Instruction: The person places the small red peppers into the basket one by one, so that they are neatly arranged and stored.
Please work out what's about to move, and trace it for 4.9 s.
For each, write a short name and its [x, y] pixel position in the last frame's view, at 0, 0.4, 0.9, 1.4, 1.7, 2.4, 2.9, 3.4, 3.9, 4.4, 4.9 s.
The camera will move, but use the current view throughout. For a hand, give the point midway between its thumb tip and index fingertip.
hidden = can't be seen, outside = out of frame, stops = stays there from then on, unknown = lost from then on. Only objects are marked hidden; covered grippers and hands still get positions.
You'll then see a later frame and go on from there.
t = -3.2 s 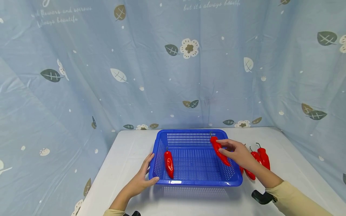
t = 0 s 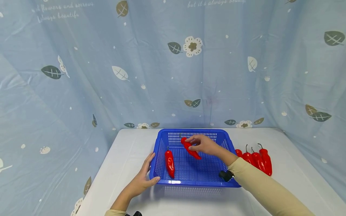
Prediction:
small red pepper: [190, 149] [188, 152] [185, 156] [182, 159] [180, 162] [179, 164] [181, 163] stops
right hand: [187, 147] [183, 150] [180, 155] [176, 158] [175, 159] [175, 159] [177, 159] [179, 159] [182, 156] [188, 152] [192, 149]

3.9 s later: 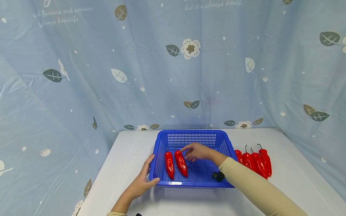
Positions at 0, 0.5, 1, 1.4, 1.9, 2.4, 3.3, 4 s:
right hand: [182, 157] [187, 153] [191, 150] [194, 149] [201, 147] [207, 144] [225, 139] [240, 144]

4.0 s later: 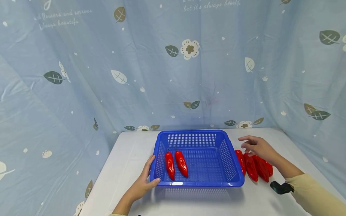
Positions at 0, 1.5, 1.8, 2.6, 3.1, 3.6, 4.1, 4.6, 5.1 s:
small red pepper: [269, 167] [269, 167] [267, 162] [270, 164] [269, 164] [268, 164] [269, 162] [267, 161] [264, 161]
right hand: [241, 144] [266, 154] [268, 156] [269, 159] [269, 159] [270, 159] [270, 157] [268, 156] [266, 155]

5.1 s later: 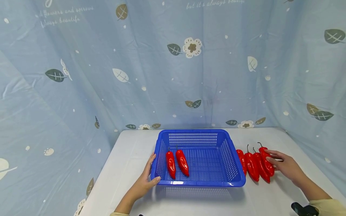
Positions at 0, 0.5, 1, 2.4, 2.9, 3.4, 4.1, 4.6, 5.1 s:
small red pepper: [267, 161] [265, 161] [262, 161] [252, 159] [247, 158] [241, 156] [231, 154] [225, 152] [220, 150]
right hand: [267, 156] [266, 155] [262, 155] [252, 153] [246, 152] [239, 149] [229, 148] [223, 146] [218, 143]

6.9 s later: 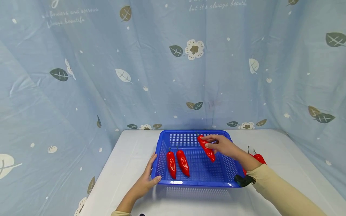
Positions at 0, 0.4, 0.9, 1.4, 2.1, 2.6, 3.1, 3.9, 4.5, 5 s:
small red pepper: [207, 149] [205, 151] [201, 154] [198, 156] [194, 161] [190, 166] stops
right hand: [203, 143] [200, 147] [196, 150] [193, 153] [188, 158] [189, 161] [189, 160] [195, 154] [199, 152] [204, 151]

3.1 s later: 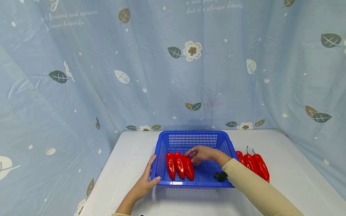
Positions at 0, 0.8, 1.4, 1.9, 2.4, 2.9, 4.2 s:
right hand: [188, 161] [194, 155] [198, 153] [203, 152] [205, 150] [211, 148] [228, 146]

